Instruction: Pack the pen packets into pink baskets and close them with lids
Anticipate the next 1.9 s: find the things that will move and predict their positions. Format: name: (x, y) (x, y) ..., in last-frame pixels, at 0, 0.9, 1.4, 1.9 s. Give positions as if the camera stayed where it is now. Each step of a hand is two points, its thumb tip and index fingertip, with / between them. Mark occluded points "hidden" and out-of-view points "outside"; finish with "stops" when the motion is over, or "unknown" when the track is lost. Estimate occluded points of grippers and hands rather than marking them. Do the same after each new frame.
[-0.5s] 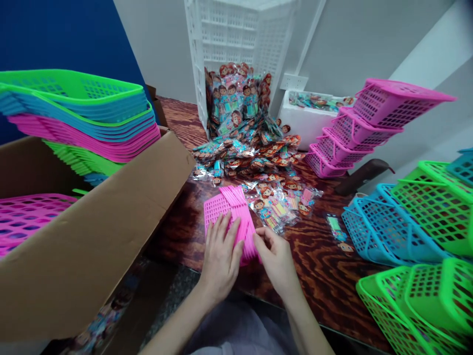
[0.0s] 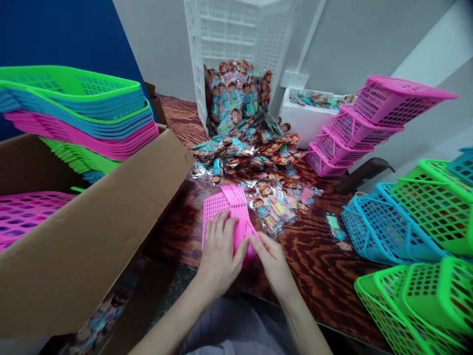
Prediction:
stack of nested pink baskets: (228, 221) (214, 227) (205, 228) (201, 230)
pink plastic basket: hidden hidden (234, 227) (262, 211)
left hand: (244, 239)/(238, 221) (223, 239)/(229, 220) (213, 237)/(223, 220) (205, 244)/(209, 223)
right hand: (251, 237)/(252, 251) (301, 256)/(308, 243) (251, 242)/(250, 253) (259, 235)/(257, 240)

